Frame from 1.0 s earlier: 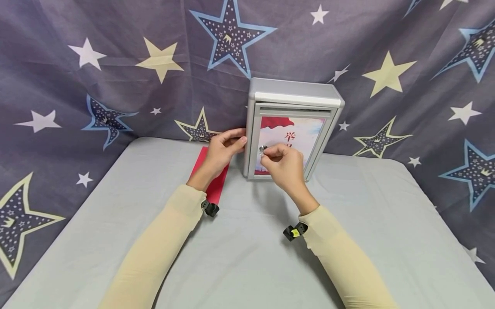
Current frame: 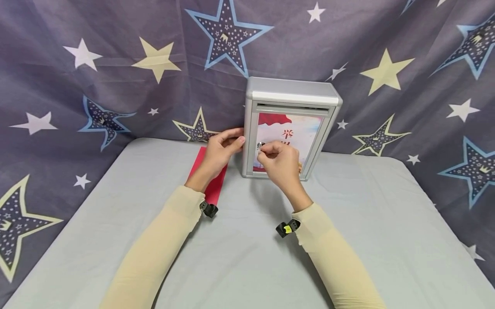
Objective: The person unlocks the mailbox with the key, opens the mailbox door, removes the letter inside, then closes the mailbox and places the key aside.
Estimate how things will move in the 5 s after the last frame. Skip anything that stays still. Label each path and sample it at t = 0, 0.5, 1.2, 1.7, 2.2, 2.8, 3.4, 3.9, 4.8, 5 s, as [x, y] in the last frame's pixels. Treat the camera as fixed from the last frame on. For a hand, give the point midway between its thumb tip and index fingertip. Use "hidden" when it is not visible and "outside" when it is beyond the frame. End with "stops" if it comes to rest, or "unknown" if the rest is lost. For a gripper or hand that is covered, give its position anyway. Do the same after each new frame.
small black-headed keys: [260, 149] [260, 148] hidden hidden hidden hidden [260, 147] [259, 148] [250, 174] [252, 180]
right hand: [255, 151] [253, 152] [254, 155] [253, 154] [253, 152] [252, 152] [252, 153] [251, 153] [244, 171] [247, 178]

